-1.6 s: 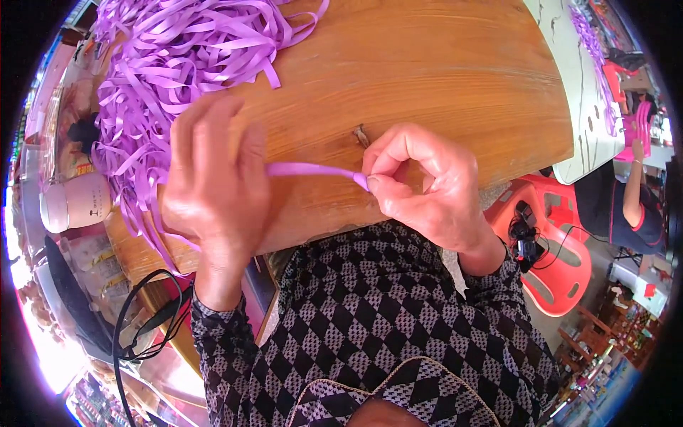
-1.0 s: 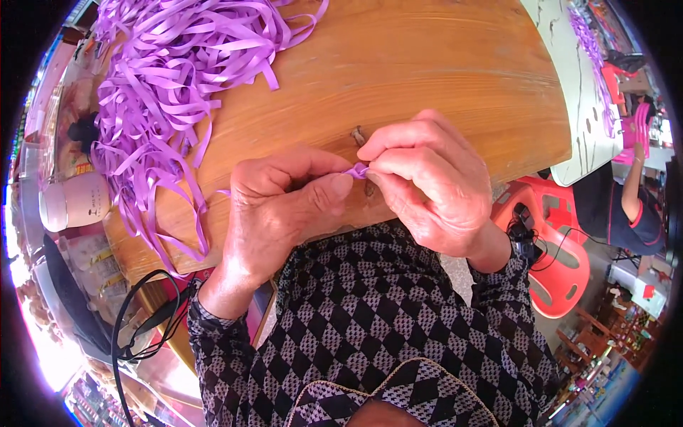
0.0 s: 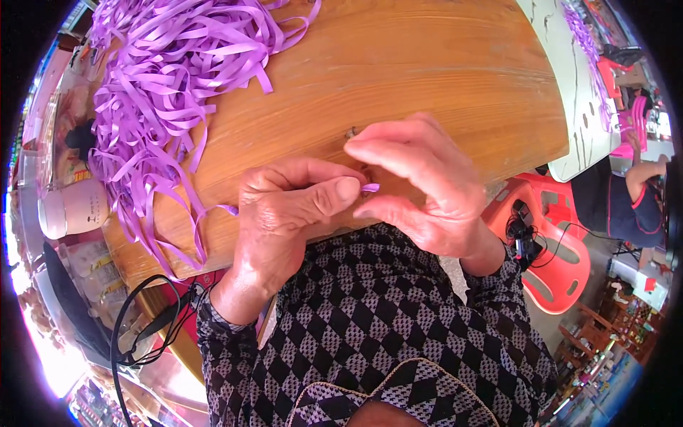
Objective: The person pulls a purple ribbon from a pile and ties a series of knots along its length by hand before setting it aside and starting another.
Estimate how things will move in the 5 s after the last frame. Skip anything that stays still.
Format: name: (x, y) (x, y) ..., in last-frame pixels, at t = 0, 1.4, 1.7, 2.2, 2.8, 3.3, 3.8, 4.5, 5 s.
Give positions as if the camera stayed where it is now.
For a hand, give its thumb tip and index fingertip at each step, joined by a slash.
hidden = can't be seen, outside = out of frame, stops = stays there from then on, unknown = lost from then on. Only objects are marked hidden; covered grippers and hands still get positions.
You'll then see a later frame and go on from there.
purple ribbon: (365, 188) (358, 192) (358, 198) (359, 187) (352, 200) (354, 209) (364, 204) stops
left hand: (349, 177)/(351, 171) (342, 187)/(343, 183) (340, 182)/(342, 183) (340, 178)/(343, 180) (337, 197)/(336, 196) (336, 210)/(333, 207) (353, 209)/(353, 203) (345, 214)/(346, 209) (347, 213)/(346, 210)
right hand: (365, 192)/(365, 152) (362, 198)/(367, 177) (354, 212)/(361, 188) (349, 208)/(354, 166) (364, 201)/(370, 190) (374, 208)/(378, 198) (364, 214)/(368, 189) (378, 208)/(378, 197) (390, 200)/(382, 196)

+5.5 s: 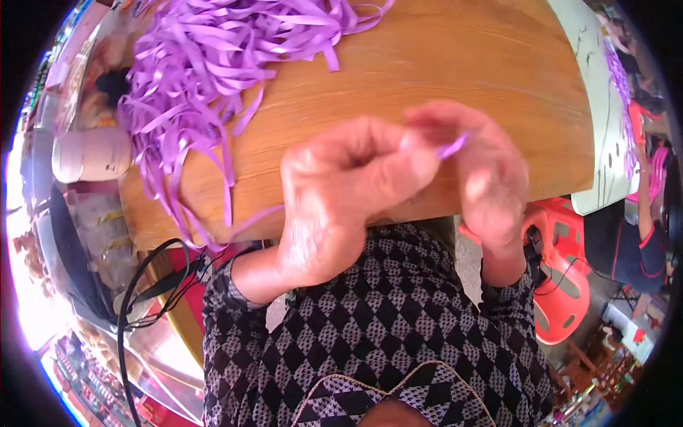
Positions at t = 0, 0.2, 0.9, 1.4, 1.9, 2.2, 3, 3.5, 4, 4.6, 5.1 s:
purple ribbon: (448, 149) (383, 186) (411, 132) (420, 164) (395, 180) (393, 184) (390, 178) (383, 175) (387, 159) (395, 162) (405, 182)
left hand: (401, 162)/(406, 163) (224, 11)/(286, 9) (428, 151)/(422, 54) (383, 158)/(390, 174) (406, 199)/(416, 160) (417, 207)/(415, 194) (390, 173)/(384, 163) (379, 176)/(382, 176) (387, 166)/(394, 162) (389, 163)/(394, 162) (398, 199)/(414, 165)
right hand: (431, 182)/(424, 126) (381, 266)/(345, 198) (454, 162)/(450, 155) (460, 183)/(465, 170) (442, 192)/(437, 175) (410, 185)/(424, 170) (404, 184)/(399, 172) (403, 186)/(404, 175) (409, 205)/(424, 174) (419, 188)/(433, 165) (424, 184)/(436, 174)

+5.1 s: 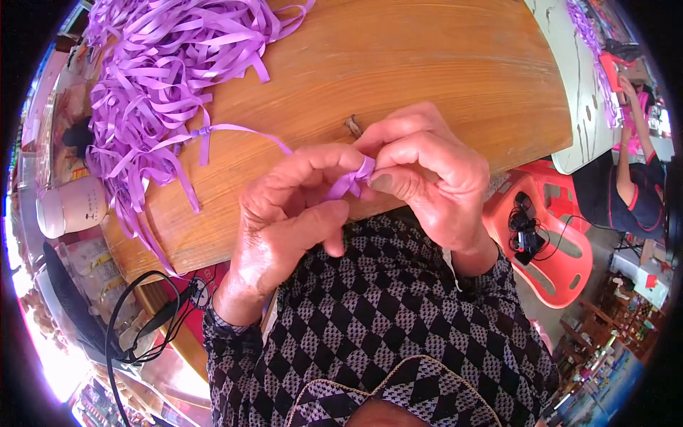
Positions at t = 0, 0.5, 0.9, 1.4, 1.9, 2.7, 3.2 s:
purple ribbon: (350, 180) (331, 184) (335, 188) (355, 174) (369, 179) (348, 190) (249, 161)
left hand: (346, 199)/(357, 161) (263, 199)/(255, 147) (322, 201)/(336, 161) (348, 184)/(349, 173) (350, 175)/(350, 171) (330, 186)/(320, 172) (357, 181)/(361, 176)
right hand: (370, 178)/(382, 166) (378, 195)/(387, 189) (367, 190)/(371, 183) (368, 184)/(380, 163) (359, 206)/(350, 147) (372, 192)/(377, 176) (365, 191)/(368, 175)

